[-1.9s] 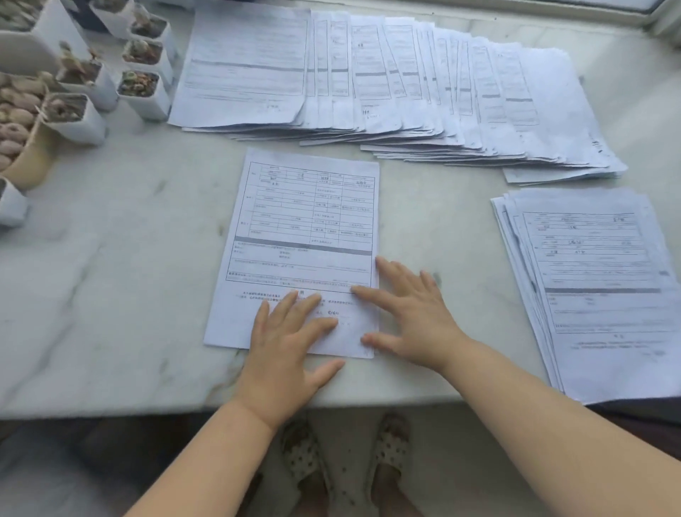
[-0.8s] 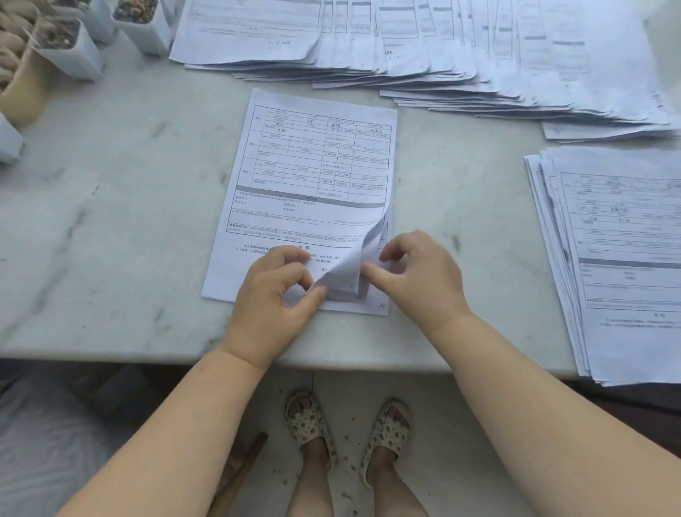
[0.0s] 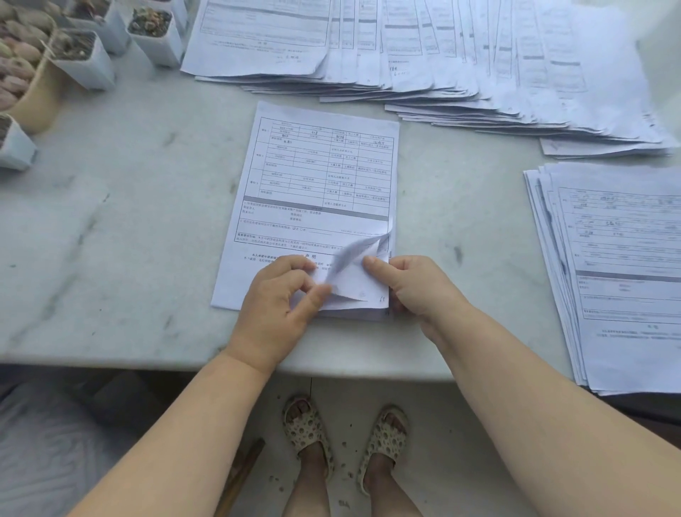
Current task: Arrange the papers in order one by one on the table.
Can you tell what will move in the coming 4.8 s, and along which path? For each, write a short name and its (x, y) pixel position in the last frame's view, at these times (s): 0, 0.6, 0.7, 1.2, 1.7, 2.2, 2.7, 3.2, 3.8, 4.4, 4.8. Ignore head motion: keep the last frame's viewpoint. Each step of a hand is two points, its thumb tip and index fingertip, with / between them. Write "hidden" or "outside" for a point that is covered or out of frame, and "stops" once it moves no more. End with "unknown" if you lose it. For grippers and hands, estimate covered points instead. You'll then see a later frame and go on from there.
thin set of printed forms: (312, 208) (310, 207) (311, 203) (598, 37) outside outside outside (550, 62) (561, 62) (565, 58) (568, 56)
large batch of printed forms: (426, 59) (426, 59) (426, 59) (426, 59) (426, 59) (426, 59) (461, 37) (444, 45) (427, 64) stops
left hand: (329, 288)/(310, 301) (312, 277)/(304, 290) (335, 305)/(332, 293) (459, 124)/(459, 100) (569, 111)/(563, 90) (570, 124)/(545, 97) (480, 69)/(494, 68) (530, 90)/(543, 69) (559, 138)/(544, 120) (564, 125)/(547, 116) (556, 111)/(540, 114)
right hand: (361, 259)/(384, 282) (376, 228)/(368, 256) (370, 210)/(361, 244) (598, 136)/(601, 121) outside (589, 72)/(596, 57) (658, 53)/(670, 39) (561, 77)/(549, 78) (568, 121)/(586, 102) (557, 111)/(580, 101) (567, 117)/(585, 100)

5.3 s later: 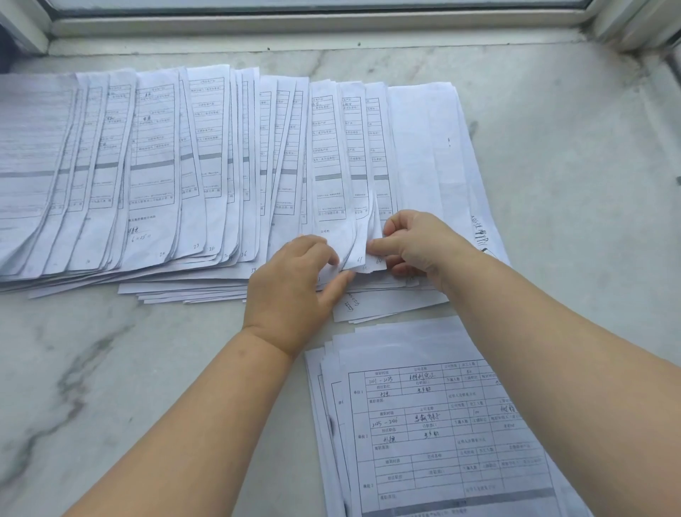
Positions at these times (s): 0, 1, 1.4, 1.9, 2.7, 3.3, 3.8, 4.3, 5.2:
medium stack of printed forms: (438, 437) (438, 437) (438, 437) (438, 437) (428, 461) (438, 396) (368, 423) (330, 486) (292, 438)
left hand: (352, 269)/(333, 268) (326, 247)/(323, 261) (351, 277)/(350, 263) (285, 395)/(284, 351) outside outside outside outside outside
right hand: (363, 249)/(386, 233) (358, 234)/(364, 243) (407, 204)/(400, 213) (585, 385)/(576, 379) outside/(501, 507) unknown

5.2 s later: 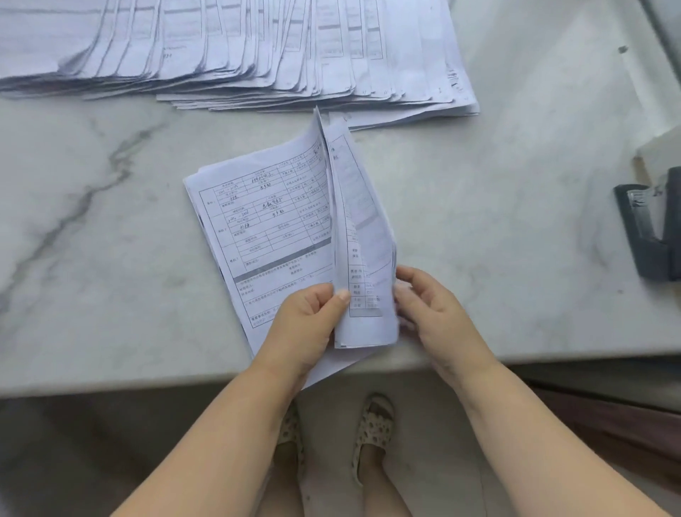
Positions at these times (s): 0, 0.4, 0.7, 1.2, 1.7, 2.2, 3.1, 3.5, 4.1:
left hand: (354, 286)/(357, 306) (350, 289)/(358, 304) (345, 292)/(349, 277) (366, 290)/(363, 295) (364, 290)/(362, 298) (357, 294)/(361, 297) (358, 293)/(362, 298) (354, 292)/(357, 297) (362, 293)/(356, 302)
right hand: (384, 281)/(375, 274) (410, 294)/(407, 303) (385, 298)/(406, 301) (375, 291)/(385, 300) (373, 299)/(382, 306) (400, 270)/(413, 271) (372, 270)/(389, 275) (375, 292)/(416, 298) (374, 310)/(387, 316)

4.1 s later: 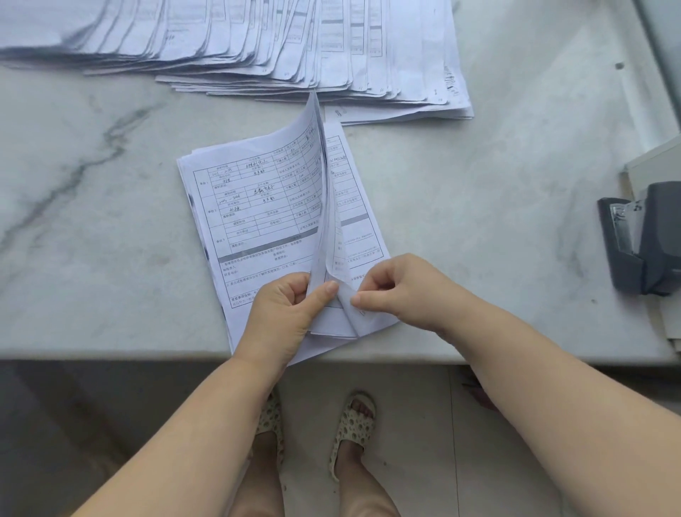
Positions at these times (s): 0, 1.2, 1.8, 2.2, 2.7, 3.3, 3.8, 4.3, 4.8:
medium stack of printed forms: (287, 235) (298, 235) (295, 237) (296, 237) (296, 240) (295, 240) (299, 239) (296, 243) (318, 193)
left hand: (339, 282)/(335, 292) (366, 321)/(366, 302) (343, 300)/(356, 287) (359, 315)/(358, 292) (364, 321)/(358, 291) (346, 295)/(350, 283) (382, 352)/(382, 320) (219, 319)/(207, 314) (282, 241)/(248, 219)
right hand: (350, 299)/(361, 306) (415, 256)/(404, 252) (389, 303)/(375, 266) (375, 268)/(389, 300) (373, 287)/(399, 299) (382, 275)/(389, 301) (428, 230)/(416, 236) (350, 272)/(358, 234) (380, 235)/(380, 221)

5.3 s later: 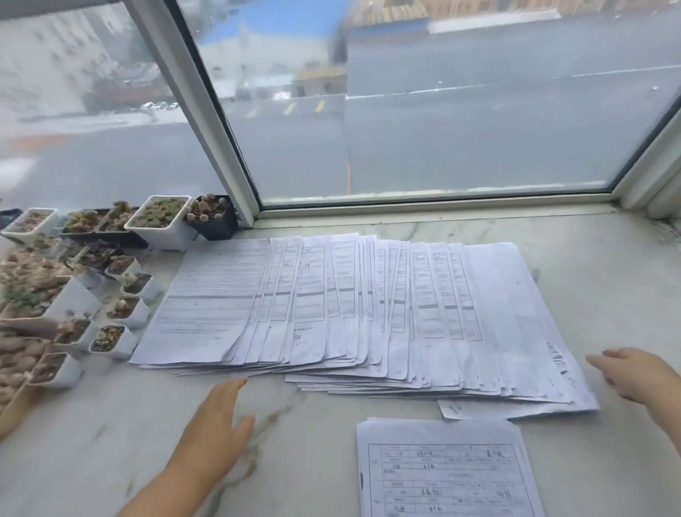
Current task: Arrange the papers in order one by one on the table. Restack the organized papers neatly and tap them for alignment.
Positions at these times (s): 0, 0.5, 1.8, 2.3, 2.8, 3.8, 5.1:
large batch of printed forms: (356, 314) (344, 316) (256, 315) (262, 378) (371, 506) outside (379, 497)
left hand: (250, 413)/(242, 376) (212, 327)/(204, 314) (232, 337)/(217, 300) (191, 385)/(214, 393) outside outside (296, 500)/(325, 477)
right hand: (584, 367)/(606, 366) (530, 321)/(540, 329) (273, 315)/(288, 297) (264, 396)/(283, 358) outside/(441, 489) outside outside/(483, 477)

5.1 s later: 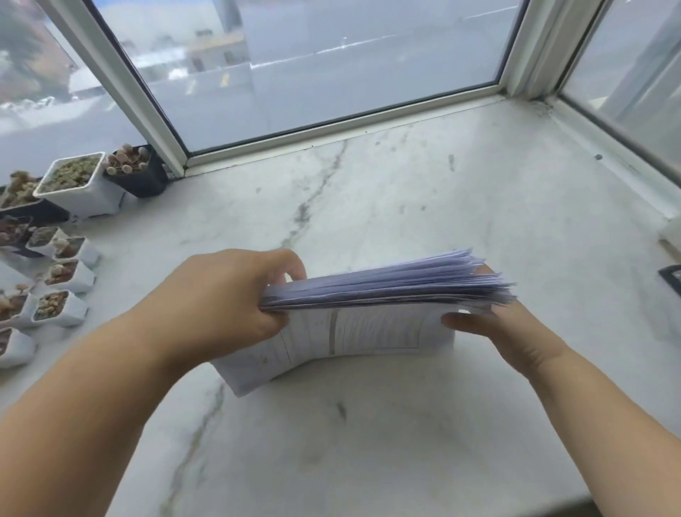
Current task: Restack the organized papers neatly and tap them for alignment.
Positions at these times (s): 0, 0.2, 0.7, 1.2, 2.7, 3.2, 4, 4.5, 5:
large batch of printed forms: (356, 314) (333, 320) (323, 315) (346, 331) (369, 372) (371, 365) (379, 356) (361, 367) (359, 371)
left hand: (287, 306)/(306, 281) (299, 299)/(312, 284) (233, 336)/(204, 270) (269, 378)/(258, 357) (301, 463)/(262, 365) (273, 397)/(245, 370) (250, 398)/(228, 325) (310, 437)/(279, 355) (321, 443)/(279, 370)
right hand: (437, 324)/(429, 272) (413, 307)/(404, 286) (419, 298)/(411, 276) (456, 338)/(436, 307) (479, 389)/(464, 330) (457, 385)/(448, 313) (448, 362)/(439, 321) (461, 370)/(440, 309) (458, 360)/(451, 304)

